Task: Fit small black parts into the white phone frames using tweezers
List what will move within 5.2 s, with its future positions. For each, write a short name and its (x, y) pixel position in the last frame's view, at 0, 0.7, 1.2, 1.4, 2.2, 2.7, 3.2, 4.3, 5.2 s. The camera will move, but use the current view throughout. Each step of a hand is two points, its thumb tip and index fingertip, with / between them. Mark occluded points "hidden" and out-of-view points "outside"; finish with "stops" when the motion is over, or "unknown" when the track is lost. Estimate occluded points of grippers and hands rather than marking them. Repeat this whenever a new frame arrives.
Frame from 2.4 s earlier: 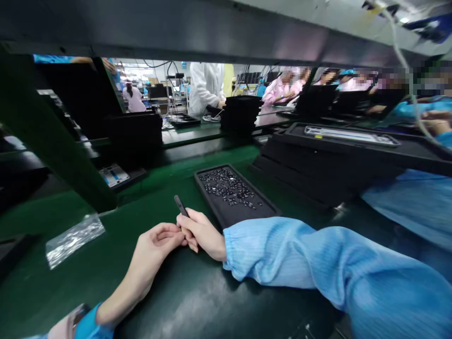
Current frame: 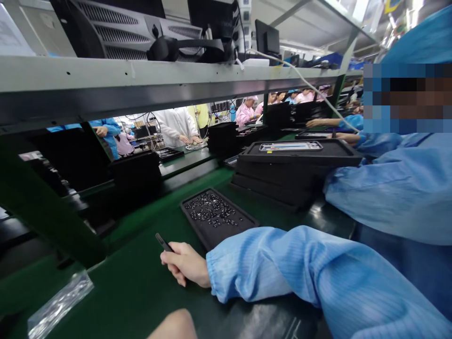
black tweezers: (165, 245) (165, 245) (166, 246) (167, 246) (173, 247) (171, 250) (169, 251) (211, 282) (210, 284)

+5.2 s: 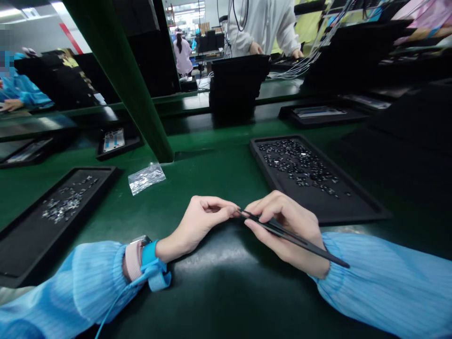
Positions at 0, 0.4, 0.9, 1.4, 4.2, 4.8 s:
black tweezers: (295, 239) (298, 242) (296, 240) (298, 242) hidden (318, 158)
black phone frame tray: (322, 115) (322, 115) (322, 115) (322, 115) (208, 184) (240, 247)
white phone frame: (320, 112) (320, 112) (320, 112) (320, 112) (200, 177) (226, 239)
left hand: (238, 208)/(242, 211) (239, 209)/(241, 212) (239, 211)/(242, 213) (240, 210)/(241, 215) (192, 173)/(190, 186) (203, 177)/(203, 167)

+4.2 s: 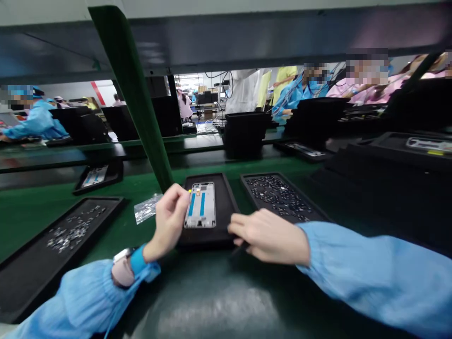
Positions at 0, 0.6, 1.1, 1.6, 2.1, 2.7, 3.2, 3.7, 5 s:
black tweezers: hidden (295, 192) (298, 205) (292, 212) (236, 196) (229, 203) (224, 204) (211, 216) (231, 227)
black phone frame tray: (207, 211) (239, 276) (245, 280) (246, 282) (250, 283) stops
white phone frame: (201, 205) (227, 269) (234, 277) (233, 277) (238, 279) stops
left hand: (194, 202)/(191, 213) (202, 207)/(202, 198) (205, 208)/(206, 203) (205, 207)/(206, 203) (217, 220)/(220, 218) (211, 217)/(211, 213) (207, 215)/(204, 213) (206, 220)/(204, 216) (210, 237)/(214, 234)

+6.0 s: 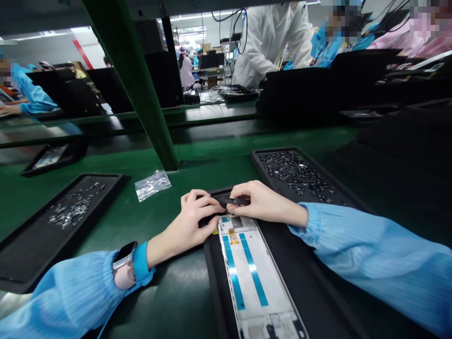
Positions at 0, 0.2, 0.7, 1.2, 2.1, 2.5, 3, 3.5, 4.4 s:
black tweezers: (237, 201) (235, 194) (236, 190) (236, 190) (233, 191) (260, 178) (241, 188) (242, 189) (236, 189)
left hand: (217, 216)/(225, 214) (216, 216)/(226, 214) (217, 216)/(226, 215) (221, 214)/(224, 216) (223, 216)/(221, 222) (220, 210)/(219, 219) (219, 202)/(219, 216) (219, 202)/(219, 215) (220, 204)/(224, 211)
right hand: (232, 209)/(235, 213) (232, 209)/(233, 213) (233, 210)/(234, 214) (232, 209)/(233, 213) (233, 209)/(231, 211) (245, 166)/(239, 191) (229, 199)/(231, 198) (229, 199)/(231, 201) (229, 196)/(232, 197)

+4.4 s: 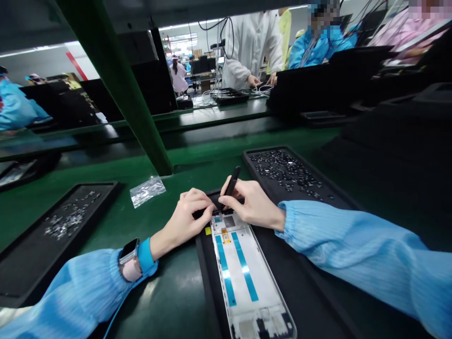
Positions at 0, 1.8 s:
black tweezers: (229, 190) (253, 224)
right hand: (221, 198)/(225, 198) (237, 253)/(243, 235)

